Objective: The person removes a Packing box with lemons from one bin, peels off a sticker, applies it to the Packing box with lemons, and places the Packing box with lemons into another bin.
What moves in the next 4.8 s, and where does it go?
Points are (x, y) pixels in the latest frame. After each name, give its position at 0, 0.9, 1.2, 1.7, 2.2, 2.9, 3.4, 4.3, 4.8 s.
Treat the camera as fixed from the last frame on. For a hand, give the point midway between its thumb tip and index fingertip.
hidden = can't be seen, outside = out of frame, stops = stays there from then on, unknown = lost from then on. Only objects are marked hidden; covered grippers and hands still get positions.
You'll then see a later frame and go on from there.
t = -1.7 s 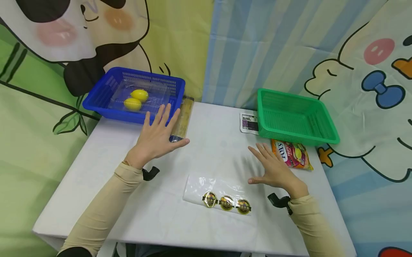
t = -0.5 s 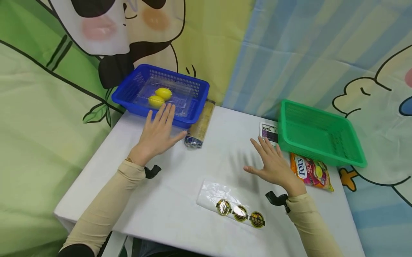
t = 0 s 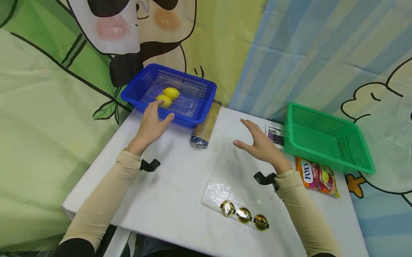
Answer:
left hand: (166, 107) (156, 102) (156, 99) (155, 95) (154, 91) (154, 89) (153, 87) (147, 85) (146, 85)
right hand: (236, 131) (212, 105) (205, 100) (198, 96) (190, 94) (185, 94) (189, 93) stops

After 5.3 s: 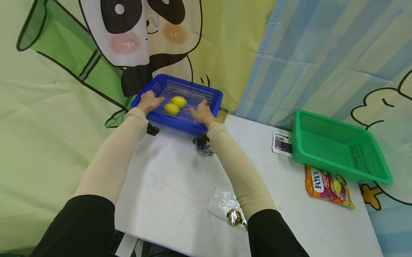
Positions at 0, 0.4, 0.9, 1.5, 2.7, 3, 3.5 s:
clear plastic box with lemons: (180, 106) (180, 106) (180, 106) (180, 106) (182, 101) (184, 97) (186, 93)
left hand: (156, 96) (158, 97) (159, 99) (158, 99) (158, 95) (158, 90) (160, 86)
right hand: (197, 103) (196, 105) (194, 106) (196, 108) (199, 103) (200, 99) (203, 94)

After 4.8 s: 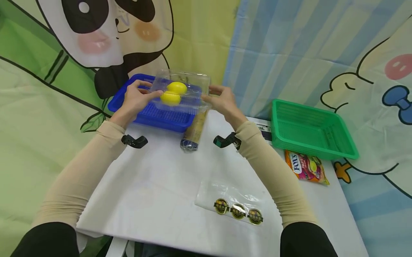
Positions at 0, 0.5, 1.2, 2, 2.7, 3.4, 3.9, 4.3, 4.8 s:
clear plastic box with lemons: (181, 91) (201, 97) (222, 107) (237, 117) (235, 125) (236, 128) (236, 131) (236, 134) (236, 135)
left hand: (154, 87) (174, 93) (195, 103) (210, 114) (210, 124) (212, 128) (213, 131) (213, 134) (213, 137)
right hand: (203, 91) (225, 98) (246, 110) (261, 121) (259, 131) (259, 133) (259, 138) (259, 140) (258, 143)

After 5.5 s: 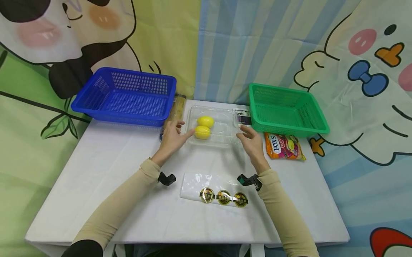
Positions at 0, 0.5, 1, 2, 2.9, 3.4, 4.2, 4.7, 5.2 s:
round gold and black sticker: (207, 195) (207, 195) (207, 195) (207, 195) (207, 195) (207, 195) (209, 183) (211, 177) (210, 177)
glossy white sticker sheet: (214, 188) (214, 188) (214, 188) (214, 188) (214, 188) (210, 186) (206, 182) (207, 178) (207, 177)
left hand: (187, 127) (186, 138) (193, 154) (201, 191) (198, 192) (199, 189) (200, 183) (202, 177) (201, 177)
right hand: (238, 130) (241, 138) (233, 149) (217, 174) (212, 181) (212, 181) (210, 180) stops

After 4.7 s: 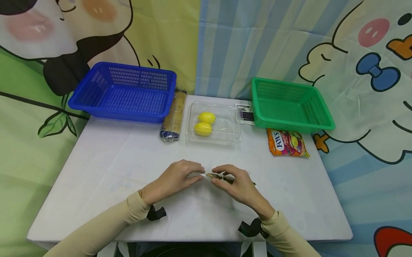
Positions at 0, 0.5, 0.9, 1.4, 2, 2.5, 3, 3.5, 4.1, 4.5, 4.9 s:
round gold and black sticker: (212, 176) (212, 175) (211, 175) (211, 174) (211, 173) (211, 174) (212, 170) (217, 158) (219, 148) (216, 148) (215, 149)
left hand: (202, 177) (201, 176) (202, 177) (201, 178) (199, 182) (200, 181) (200, 176) (204, 164) (209, 147) stops
right hand: (210, 178) (209, 179) (210, 181) (211, 180) (213, 178) (213, 178) (216, 174) (220, 163) (218, 153) (216, 153) (214, 155)

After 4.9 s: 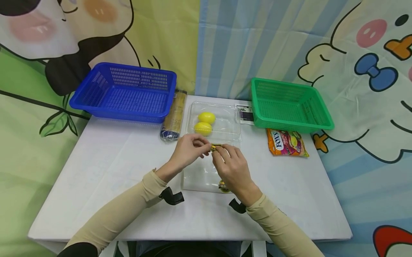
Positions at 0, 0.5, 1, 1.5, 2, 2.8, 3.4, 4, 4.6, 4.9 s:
round gold and black sticker: (214, 148) (214, 149) (212, 148) (213, 148) (213, 148) (217, 133) (216, 122) (216, 115) stops
left hand: (209, 146) (208, 146) (205, 145) (205, 145) (206, 145) (209, 132) (208, 120) (209, 113) stops
right hand: (214, 154) (210, 154) (229, 139) (218, 148) (217, 148) (222, 132) (219, 119) (220, 112) stops

